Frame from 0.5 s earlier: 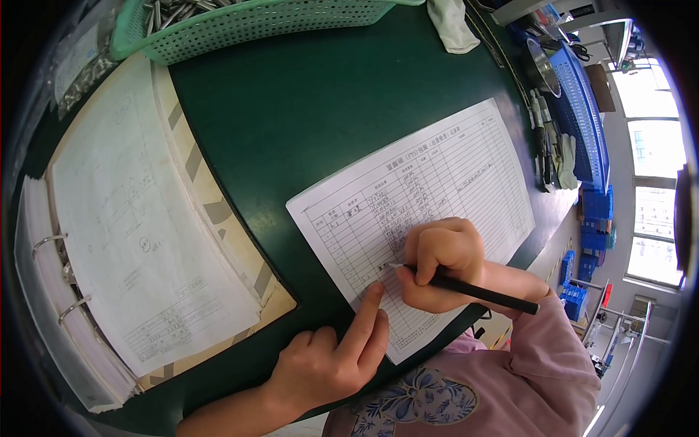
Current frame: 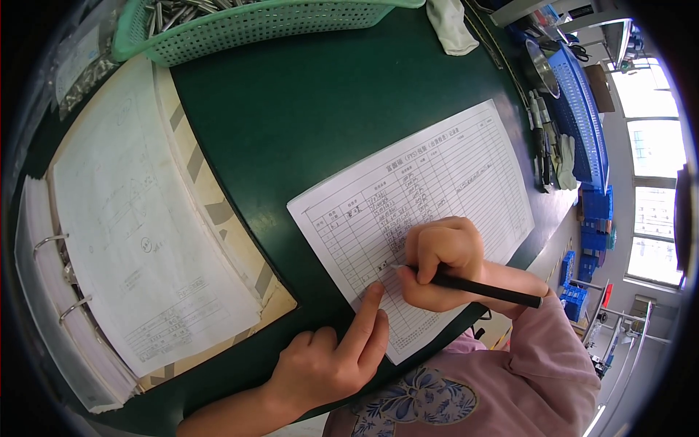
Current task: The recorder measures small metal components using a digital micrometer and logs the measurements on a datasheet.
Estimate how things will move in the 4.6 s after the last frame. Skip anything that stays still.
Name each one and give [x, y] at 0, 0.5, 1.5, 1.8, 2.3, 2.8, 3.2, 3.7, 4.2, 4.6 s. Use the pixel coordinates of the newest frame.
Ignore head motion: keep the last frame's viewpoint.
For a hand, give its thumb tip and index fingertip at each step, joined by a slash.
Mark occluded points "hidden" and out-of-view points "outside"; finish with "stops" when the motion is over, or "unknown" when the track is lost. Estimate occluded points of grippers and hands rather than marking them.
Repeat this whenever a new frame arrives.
black pen: [467, 285] [467, 290] [517, 235] [518, 219] [516, 219] [504, 239] [491, 255] [475, 268] stops
left hand: [363, 334]/[368, 322] [360, 334]/[366, 321] [387, 339]/[383, 344] [423, 327]/[401, 338] [432, 320]/[425, 318] [425, 309]/[424, 303] [407, 308]/[403, 300] [405, 306]/[404, 298] [404, 304]/[404, 294] unknown
right hand: [400, 271]/[434, 276] [399, 272]/[433, 278] [483, 215]/[475, 217] [507, 186]/[471, 207] [495, 189]/[465, 215] [441, 244]/[467, 231] [425, 259]/[448, 250] [411, 261]/[442, 261] stops

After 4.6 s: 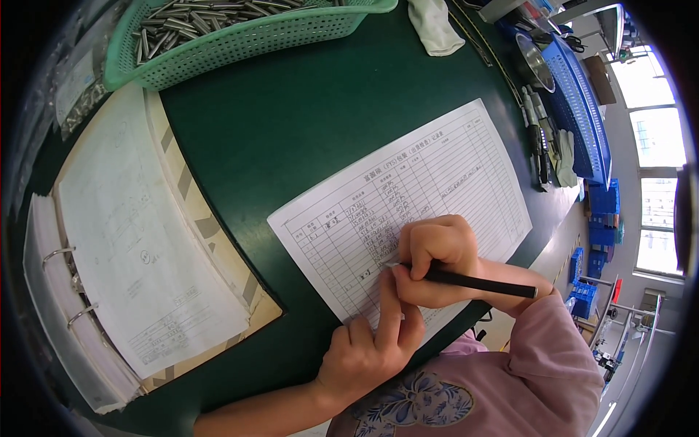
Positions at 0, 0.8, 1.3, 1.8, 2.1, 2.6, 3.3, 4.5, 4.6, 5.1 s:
black pen: [464, 281] [473, 253] [469, 264] [467, 272] [465, 266] [479, 251] [471, 262] [470, 260] stops
right hand: [397, 272]/[429, 273] [411, 250]/[438, 249] [404, 261]/[438, 258] [404, 265]/[435, 264] [401, 262]/[432, 261] [416, 249]/[445, 245] [405, 256]/[437, 256] [410, 260]/[438, 256] [411, 262]/[438, 256] [413, 255]/[438, 252]

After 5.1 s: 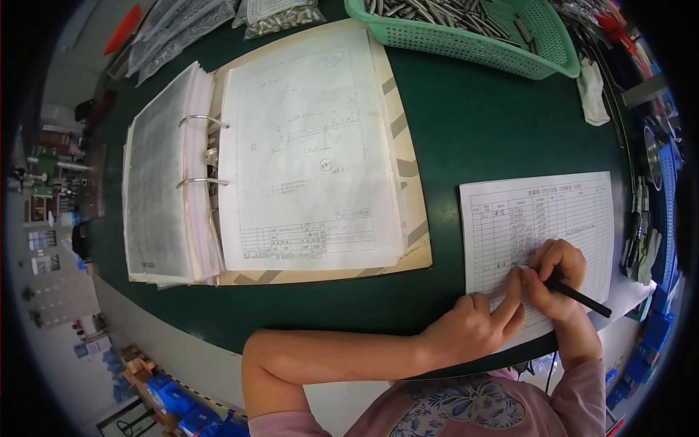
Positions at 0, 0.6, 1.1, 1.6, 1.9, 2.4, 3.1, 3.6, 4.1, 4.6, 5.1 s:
left hand: [499, 312]/[505, 302] [499, 311]/[503, 304] [495, 314]/[498, 306] stops
right hand: [526, 272]/[546, 276] [535, 266]/[557, 273] [529, 269]/[550, 275] [525, 272]/[546, 281] [524, 272]/[546, 283] [527, 271]/[548, 283] [538, 266]/[560, 275] [533, 267]/[554, 276] [532, 271]/[554, 279] [537, 268]/[558, 275] [531, 269]/[552, 278]

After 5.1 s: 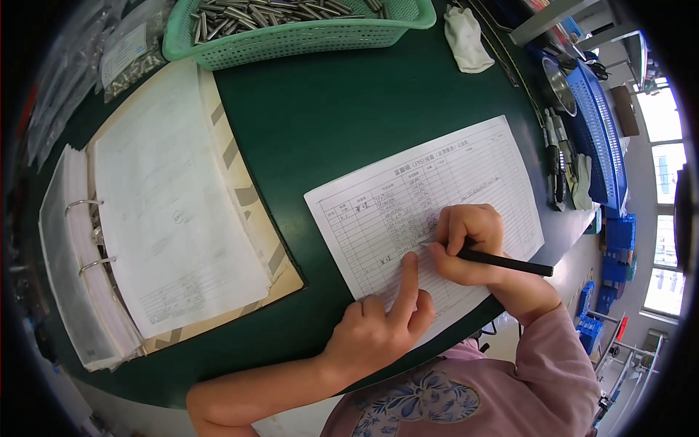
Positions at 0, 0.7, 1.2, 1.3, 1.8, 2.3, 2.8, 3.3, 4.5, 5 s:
black pen: [489, 259] [494, 258] [497, 258] [500, 256] [551, 231] [597, 279] [547, 318] [471, 311] [504, 325] [475, 338]
right hand: [433, 248]/[462, 250] [432, 247]/[460, 250] [435, 246]/[462, 248] [435, 245]/[460, 248] [473, 214]/[497, 217] [503, 195]/[481, 208] [408, 257]/[439, 245] [408, 290]/[437, 293] [406, 311]/[402, 298] [415, 312]/[397, 312]

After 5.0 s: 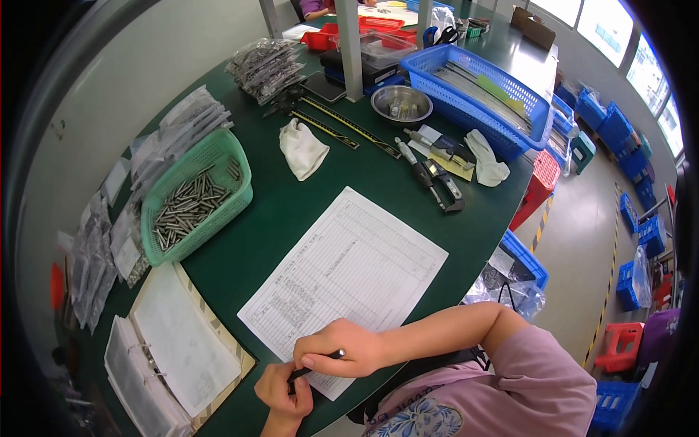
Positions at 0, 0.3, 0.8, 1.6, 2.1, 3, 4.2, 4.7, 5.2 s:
black pen: [315, 366] [317, 372] [314, 371] [424, 206] [405, 208] [405, 208] [405, 208] [405, 208] hidden
paper datasheet: [342, 286] [342, 286] [342, 286] [342, 286] [342, 287] [353, 329] [359, 327] stops
green basket of metal pins: [196, 199] [196, 199] [196, 199] [196, 199] [196, 199] [194, 197] [238, 222] [225, 229] [225, 229]
folded white cloth glove: [303, 150] [303, 150] [303, 150] [303, 150] [303, 150] [303, 150] [303, 150] [307, 140] [298, 200]
left hand: [303, 374]/[297, 366] [305, 378]/[296, 372] [305, 378]/[295, 369] [283, 350]/[258, 331] [272, 297]/[256, 286] [217, 266]/[204, 244] [278, 260]/[274, 231] [316, 163]/[313, 161] [280, 198]/[271, 184]
right hand: [307, 360]/[308, 364] [309, 370]/[305, 374] [305, 377]/[303, 370] [444, 221]/[447, 216] [379, 239]/[372, 212] [430, 297]/[424, 267] [433, 298]/[428, 282] [421, 296]/[416, 287] [300, 202]/[321, 201]

